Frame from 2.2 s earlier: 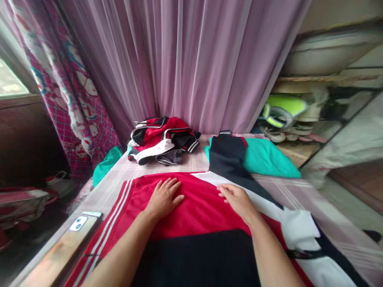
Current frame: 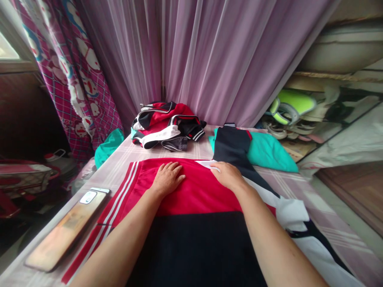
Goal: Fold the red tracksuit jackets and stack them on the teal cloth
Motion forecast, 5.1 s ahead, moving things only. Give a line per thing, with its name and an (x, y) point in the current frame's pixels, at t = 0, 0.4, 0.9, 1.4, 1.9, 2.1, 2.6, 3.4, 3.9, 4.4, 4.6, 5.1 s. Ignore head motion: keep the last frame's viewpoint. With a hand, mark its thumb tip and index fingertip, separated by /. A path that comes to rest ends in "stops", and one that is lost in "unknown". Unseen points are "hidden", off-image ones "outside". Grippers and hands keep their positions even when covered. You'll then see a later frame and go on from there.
right hand: (212, 169)/(208, 166) (202, 160)/(201, 162) (200, 159)/(196, 156) (207, 166)/(206, 160) (204, 174)/(205, 165) (208, 176)/(211, 167) (207, 174)/(209, 164) (211, 174)/(211, 166) (200, 179)/(200, 169) (214, 174)/(215, 167) (213, 173)/(214, 165) (206, 177)/(206, 168)

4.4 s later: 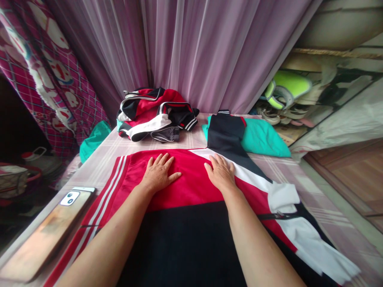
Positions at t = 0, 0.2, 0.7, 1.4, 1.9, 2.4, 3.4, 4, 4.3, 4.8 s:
right hand: (207, 163)/(209, 156) (206, 163)/(207, 155) (199, 168)/(200, 159) (191, 172)/(191, 162) (191, 172)/(191, 162) (195, 169)/(196, 158) (195, 159)/(196, 151) (193, 157)/(195, 149) (197, 164)/(199, 155) (212, 175)/(213, 165)

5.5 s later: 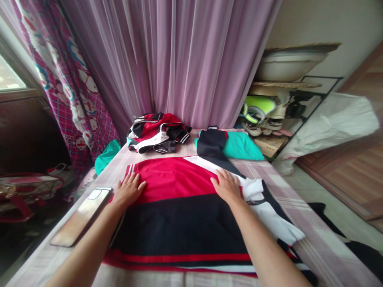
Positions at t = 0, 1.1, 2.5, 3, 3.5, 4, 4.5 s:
left hand: (144, 180)/(140, 172) (146, 184)/(143, 174) (128, 174)/(128, 174) (136, 169)/(133, 170) (140, 162)/(137, 160) (168, 178)/(168, 172) (166, 179)/(164, 169)
right hand: (213, 178)/(216, 170) (221, 188)/(222, 180) (245, 172)/(241, 169) (212, 146)/(221, 142) (222, 148)/(226, 139) (186, 167)/(184, 165) (198, 158)/(197, 160)

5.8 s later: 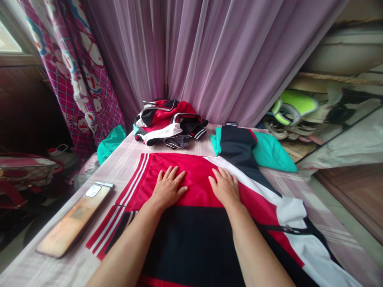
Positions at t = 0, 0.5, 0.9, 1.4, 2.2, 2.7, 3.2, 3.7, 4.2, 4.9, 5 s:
left hand: (186, 187)/(185, 172) (191, 188)/(195, 187) (191, 189)/(195, 187) (190, 189)/(194, 187) (190, 189)/(194, 186) (189, 189)/(193, 186) (189, 189)/(193, 186) (190, 193)/(195, 185) (191, 194)/(196, 185) (176, 177)/(165, 165) (176, 178)/(165, 165)
right hand: (211, 178)/(212, 170) (207, 176)/(201, 175) (217, 177)/(214, 177) (227, 176)/(223, 173) (241, 176)/(242, 172) (238, 174)/(245, 171) (242, 171)/(245, 169) (219, 181)/(222, 172) (219, 180)/(218, 174) stops

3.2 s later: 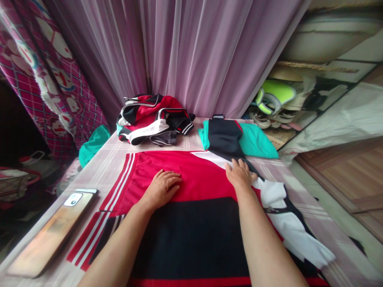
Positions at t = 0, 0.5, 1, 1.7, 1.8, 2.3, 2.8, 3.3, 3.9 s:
left hand: (179, 186)/(183, 182) (180, 189)/(184, 181) (180, 190)/(185, 181) (165, 175)/(153, 164) stops
right hand: (230, 162)/(233, 160) (209, 175)/(211, 166) (209, 174)/(207, 167) (209, 175)/(207, 168) (209, 174)/(208, 167) (209, 174)/(209, 168) (210, 173)/(208, 168) (209, 174)/(208, 167) (210, 170)/(208, 164)

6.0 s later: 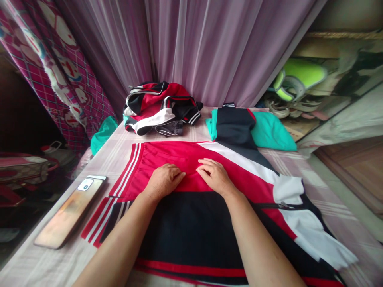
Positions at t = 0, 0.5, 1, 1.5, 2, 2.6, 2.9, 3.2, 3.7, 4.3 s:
left hand: (185, 173)/(181, 179) (185, 173)/(186, 172) (185, 179)/(183, 162) stops
right hand: (199, 170)/(195, 171) (200, 169)/(195, 169) (207, 165)/(209, 156) (213, 163)/(216, 156) (212, 165)/(213, 157) (237, 160)/(240, 156) (236, 158)/(241, 155) (239, 153)/(244, 150) (233, 161)/(237, 153) (239, 128)/(246, 126)

